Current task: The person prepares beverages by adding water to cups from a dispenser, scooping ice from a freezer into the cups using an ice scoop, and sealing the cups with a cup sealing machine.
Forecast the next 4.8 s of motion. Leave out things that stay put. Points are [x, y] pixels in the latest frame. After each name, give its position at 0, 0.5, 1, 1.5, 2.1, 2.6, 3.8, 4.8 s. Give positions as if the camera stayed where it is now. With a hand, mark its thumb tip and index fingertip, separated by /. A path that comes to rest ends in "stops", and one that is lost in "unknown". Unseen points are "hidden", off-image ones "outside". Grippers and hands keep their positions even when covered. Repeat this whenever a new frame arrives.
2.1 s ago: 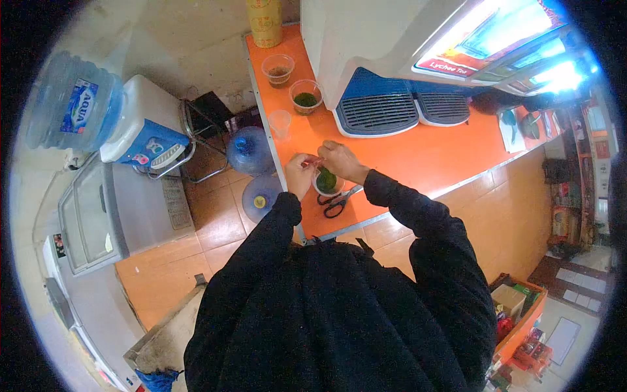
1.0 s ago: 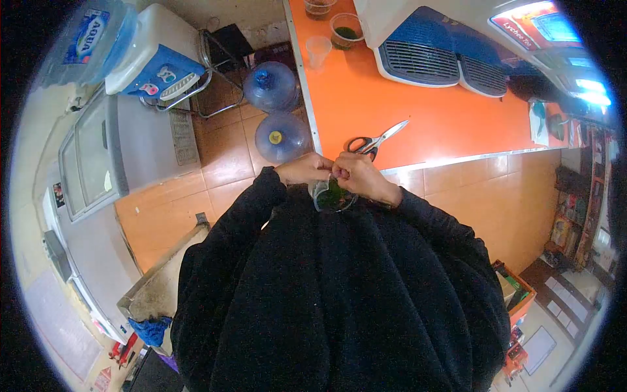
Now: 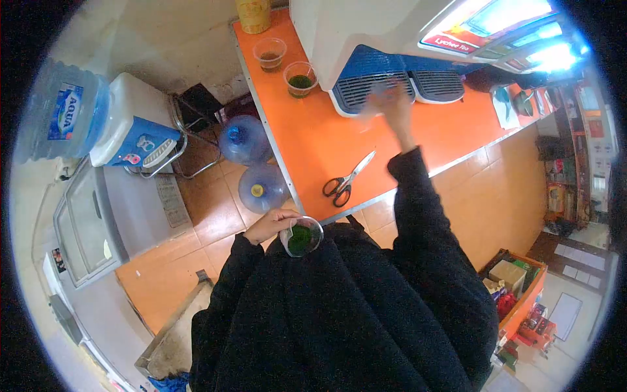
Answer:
clear plastic cup with green drink: [302, 237] [307, 236] [303, 238] [299, 247] [296, 251] [291, 258] [284, 249] [291, 243]
empty clear plastic cup: [301, 239] [306, 238] [303, 240] [297, 250] [295, 254] [290, 261] [284, 251] [284, 246]
small clear measuring cup: [375, 104] [405, 74] stops
left hand: [297, 221]/[306, 220] [300, 221]/[309, 220] [296, 223]/[304, 219] [290, 228]/[297, 221] [286, 236]/[293, 231] [283, 251]/[290, 238] [273, 237]/[276, 223] [286, 266]/[296, 231]
right hand: [369, 95]/[386, 81] [404, 65]/[427, 60] [401, 66]/[432, 60] [294, 238]/[283, 230] [292, 236]/[286, 232] [285, 243]/[275, 239] [277, 236]/[277, 233] [288, 229]/[291, 227]

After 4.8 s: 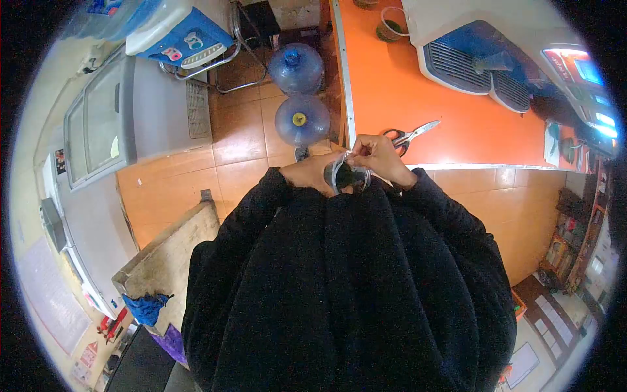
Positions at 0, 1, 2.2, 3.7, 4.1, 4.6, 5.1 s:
clear plastic cup with green drink: [348, 175] [343, 181] [341, 185] [353, 194] [353, 197] [358, 188] [395, 90]
empty clear plastic cup: [338, 176] [335, 183] [338, 190] [348, 204] [348, 205] [349, 194] [329, 126]
left hand: [335, 199]/[355, 165] [321, 197]/[345, 178] [338, 171]/[345, 163] [337, 195]/[354, 175] [340, 188]/[353, 184] [341, 192]/[355, 166] [333, 156]/[333, 112]
right hand: [349, 159]/[353, 158] [343, 166]/[338, 164] [337, 173]/[340, 164] [351, 182]/[340, 178] [351, 188]/[345, 181] [356, 174]/[351, 166] [413, 70]/[412, 70]

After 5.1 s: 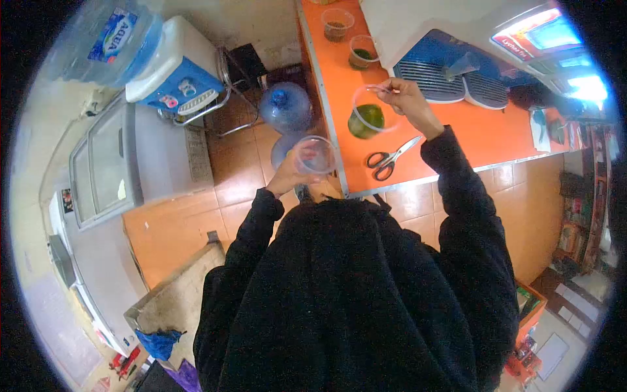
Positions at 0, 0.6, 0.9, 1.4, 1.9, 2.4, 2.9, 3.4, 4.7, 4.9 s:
clear plastic cup with green drink: [371, 115] [373, 87] [370, 88] [370, 88] [370, 88] [371, 86] [334, 78] [197, 104] [192, 96] [192, 97]
empty clear plastic cup: [313, 158] [340, 113] [363, 34] outside stops
left hand: [319, 185]/[316, 145] [344, 132]/[329, 94] [352, 67]/[338, 30] [329, 31]/[326, 22] [328, 34]/[326, 26] [339, 35]/[335, 17] [297, 80]/[276, 61] [206, 175]/[192, 168] [174, 181]/[167, 175] [174, 179]/[165, 173]
right hand: [378, 94]/[377, 94] [378, 87]/[392, 74] [385, 29]/[384, 20] outside [349, 23]/[362, 21] [358, 88]/[378, 63] [321, 84]/[338, 51] [191, 115]/[200, 89] [180, 105]/[194, 85] [181, 103]/[194, 84]

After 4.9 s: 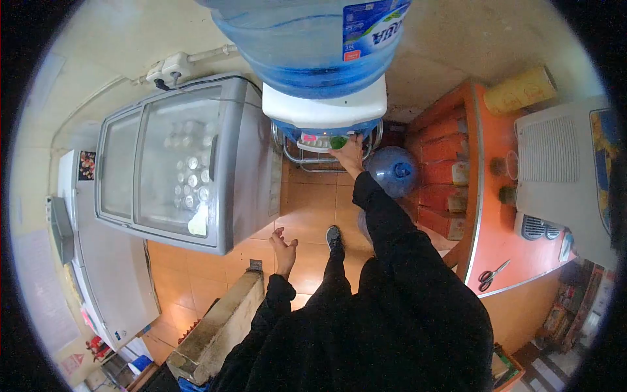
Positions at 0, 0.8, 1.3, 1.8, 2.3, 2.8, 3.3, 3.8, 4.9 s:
clear plastic cup with green drink: [338, 142] [488, 228] [513, 232] [507, 228] [505, 229] [505, 228] [503, 212] [502, 195] [501, 205]
clear plastic cup with green drink: [507, 195] [507, 195] [507, 200] [360, 173] [341, 147] [340, 142] [339, 144] [332, 154] [270, 252]
left hand: [295, 241]/[282, 228] [497, 191]/[497, 183] [509, 196]/[506, 197] [357, 178]/[355, 171] [331, 149]/[334, 147] [331, 145]/[335, 143] [331, 146]/[334, 144] [322, 156]/[325, 156] [260, 271]/[257, 256]
right hand: [332, 150]/[355, 133] [484, 243]/[503, 219] [509, 242]/[529, 224] [504, 232]/[523, 221] [506, 230]/[521, 225] [504, 231]/[521, 225] [506, 207]/[519, 200] [504, 185]/[517, 173] [510, 192]/[509, 187]

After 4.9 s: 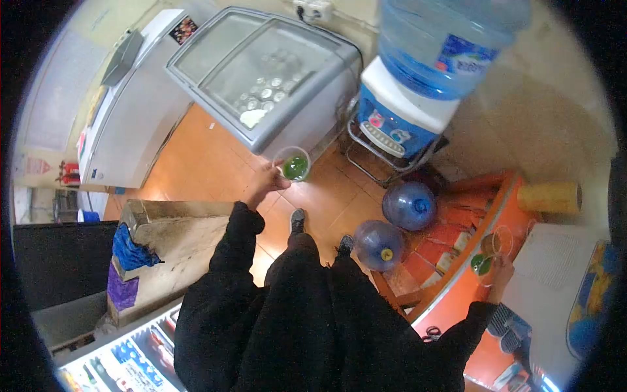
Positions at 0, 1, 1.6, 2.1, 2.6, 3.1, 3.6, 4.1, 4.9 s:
clear plastic cup with green drink: [484, 267] [247, 70] [244, 70] stops
clear plastic cup with green drink: [293, 166] [232, 58] stops
clear plastic cup with amber drink: [496, 242] [248, 48] [247, 46] [254, 43] [346, 117] [384, 143] [389, 149] [362, 124] [294, 73]
left hand: [276, 171]/[281, 162] [219, 58]/[224, 59] [232, 72]/[233, 68] [220, 71]/[225, 71] [210, 80]/[212, 78] [200, 94]/[201, 90] [195, 93]/[195, 88] [185, 92]/[183, 85] [214, 60]/[221, 52]
right hand: [498, 257]/[499, 252] [245, 59]/[248, 56] [237, 47]/[257, 34] [246, 48]/[265, 33] [343, 111]/[375, 121] [382, 136]/[400, 139] [389, 143]/[406, 145] [389, 131]/[396, 134] [300, 83]/[329, 73]

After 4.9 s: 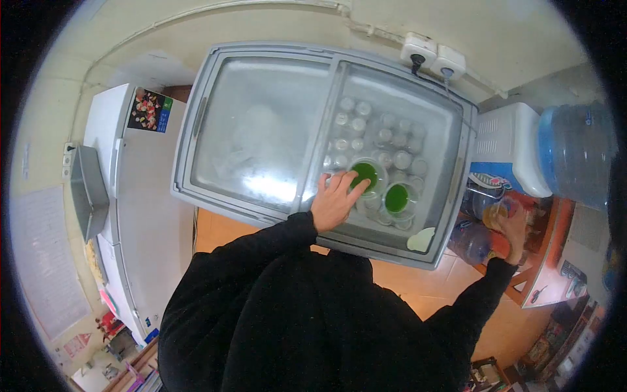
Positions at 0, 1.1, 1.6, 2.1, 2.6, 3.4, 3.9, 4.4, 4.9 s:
clear plastic cup with green drink: [398, 200] [398, 200] [364, 176] [280, 134] [289, 143] [289, 143] [289, 143] [296, 147] [358, 161]
clear plastic cup with green drink: [364, 176] [243, 104] [242, 97] [242, 97] [242, 97] [300, 107] [343, 88] [358, 89] [358, 89]
clear plastic cup with amber drink: [500, 215] [259, 82] [259, 82] [259, 82] [259, 82] [311, 70] [379, 112] [384, 116] [384, 116]
sliding glass freezer lid: [260, 132] [260, 132] [260, 132] [265, 130] [317, 143] stops
left hand: [352, 200]/[366, 186] [228, 119]/[230, 116] [194, 130]/[186, 122] [196, 129]/[196, 128] [241, 136]/[239, 135] [283, 100]/[289, 97] [324, 77]/[332, 76] [279, 69]/[283, 64] [244, 160]/[242, 150]
right hand: [497, 216]/[514, 198] [364, 163]/[395, 124] [350, 188]/[370, 151] [261, 146]/[284, 114] [317, 166]/[357, 138] [331, 69]/[329, 75] [396, 115]/[392, 119] [308, 150]/[309, 145] [378, 177]/[384, 179]

